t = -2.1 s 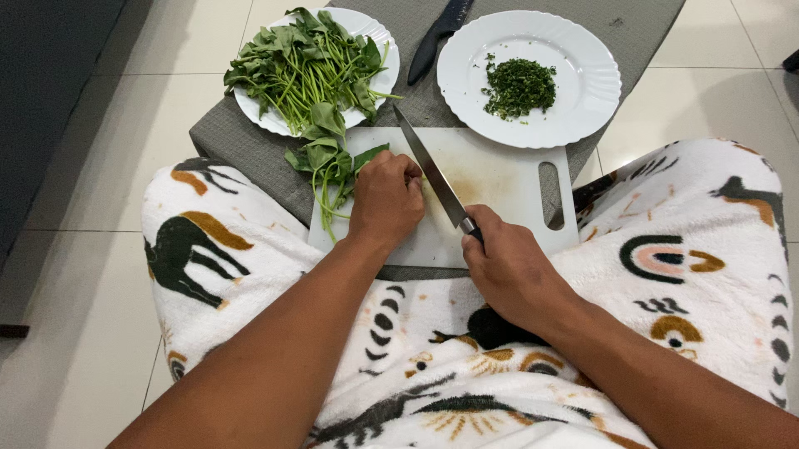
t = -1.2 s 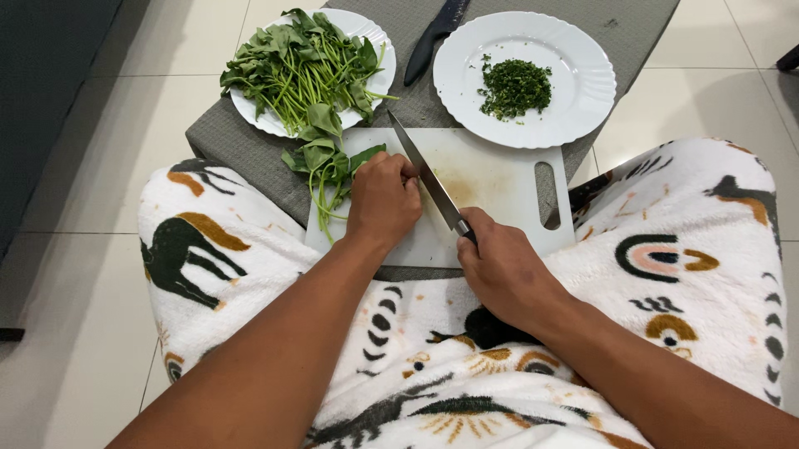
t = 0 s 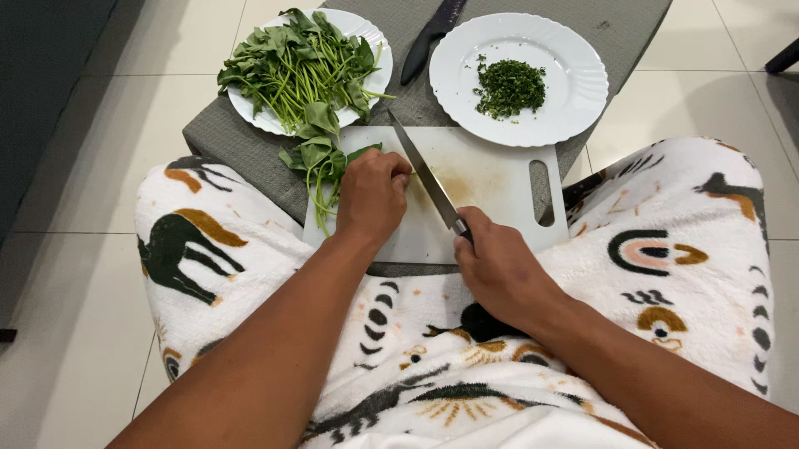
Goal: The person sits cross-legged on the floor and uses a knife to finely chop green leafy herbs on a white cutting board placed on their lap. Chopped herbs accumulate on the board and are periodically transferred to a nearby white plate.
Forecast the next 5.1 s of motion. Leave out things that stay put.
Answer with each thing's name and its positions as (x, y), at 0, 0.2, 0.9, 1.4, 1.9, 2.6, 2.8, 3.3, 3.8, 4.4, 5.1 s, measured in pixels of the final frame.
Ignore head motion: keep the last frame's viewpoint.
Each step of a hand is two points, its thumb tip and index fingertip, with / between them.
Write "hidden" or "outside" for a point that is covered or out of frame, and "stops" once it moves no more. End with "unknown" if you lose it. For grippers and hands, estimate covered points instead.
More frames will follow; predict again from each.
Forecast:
steel knife with black handle: (434, 190) (442, 190) (465, 189) (450, 195) (443, 187) (445, 192) (441, 186) (446, 194) stops
left hand: (402, 176)/(407, 172) (403, 175)/(407, 171) (420, 177)/(422, 172) (418, 176)/(423, 171) (417, 177)/(423, 172) (416, 175)/(422, 173) (417, 177)/(421, 173) (414, 176)/(419, 172) stops
right hand: (459, 238)/(458, 224) (465, 242)/(465, 230) (481, 237)/(482, 226) (472, 244)/(473, 234) (467, 240)/(465, 230) (465, 242)/(466, 225) (462, 235)/(464, 223) (466, 244)/(469, 235) (460, 236)/(463, 224) (467, 245)/(467, 234) (469, 242)/(469, 229)

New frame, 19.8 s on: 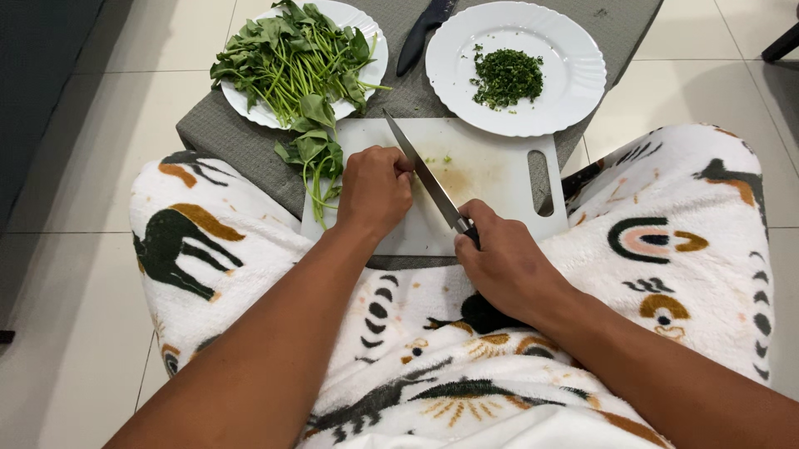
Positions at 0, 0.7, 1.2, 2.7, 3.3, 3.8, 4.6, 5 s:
steel knife with black handle: (434, 187) (454, 182) (462, 182) (440, 188) stops
left hand: (405, 174)/(410, 168) (406, 143)/(400, 144) (401, 148)/(402, 145) (408, 169)/(411, 165) stops
right hand: (458, 238)/(460, 224) (473, 230)/(477, 215) (479, 230)/(486, 215) (463, 237)/(465, 227) stops

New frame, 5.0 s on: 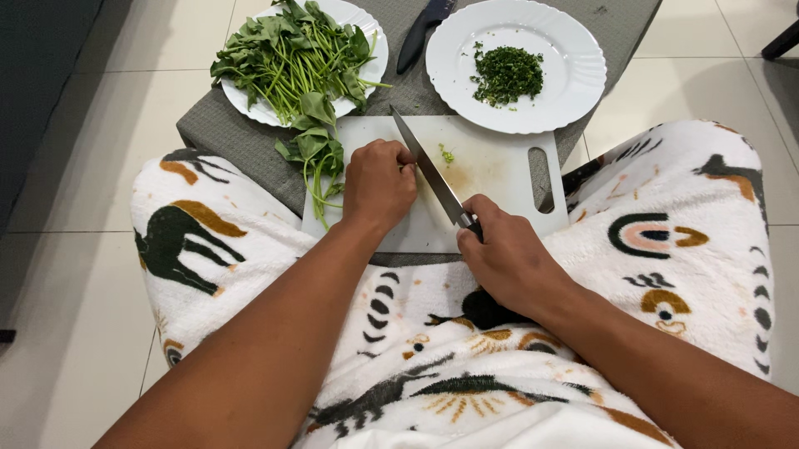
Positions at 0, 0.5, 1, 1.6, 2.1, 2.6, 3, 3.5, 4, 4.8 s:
leafy green herb sprig: hidden hidden (377, 152) (391, 163) (391, 150) (392, 144) (391, 136) (397, 170) stops
left hand: (408, 165)/(410, 162) (408, 164)/(410, 161) (394, 142)/(395, 128) (393, 131)/(391, 132) (388, 120)/(381, 130) (404, 132)/(398, 124) (408, 133)/(405, 134) (416, 168)/(410, 171) stops

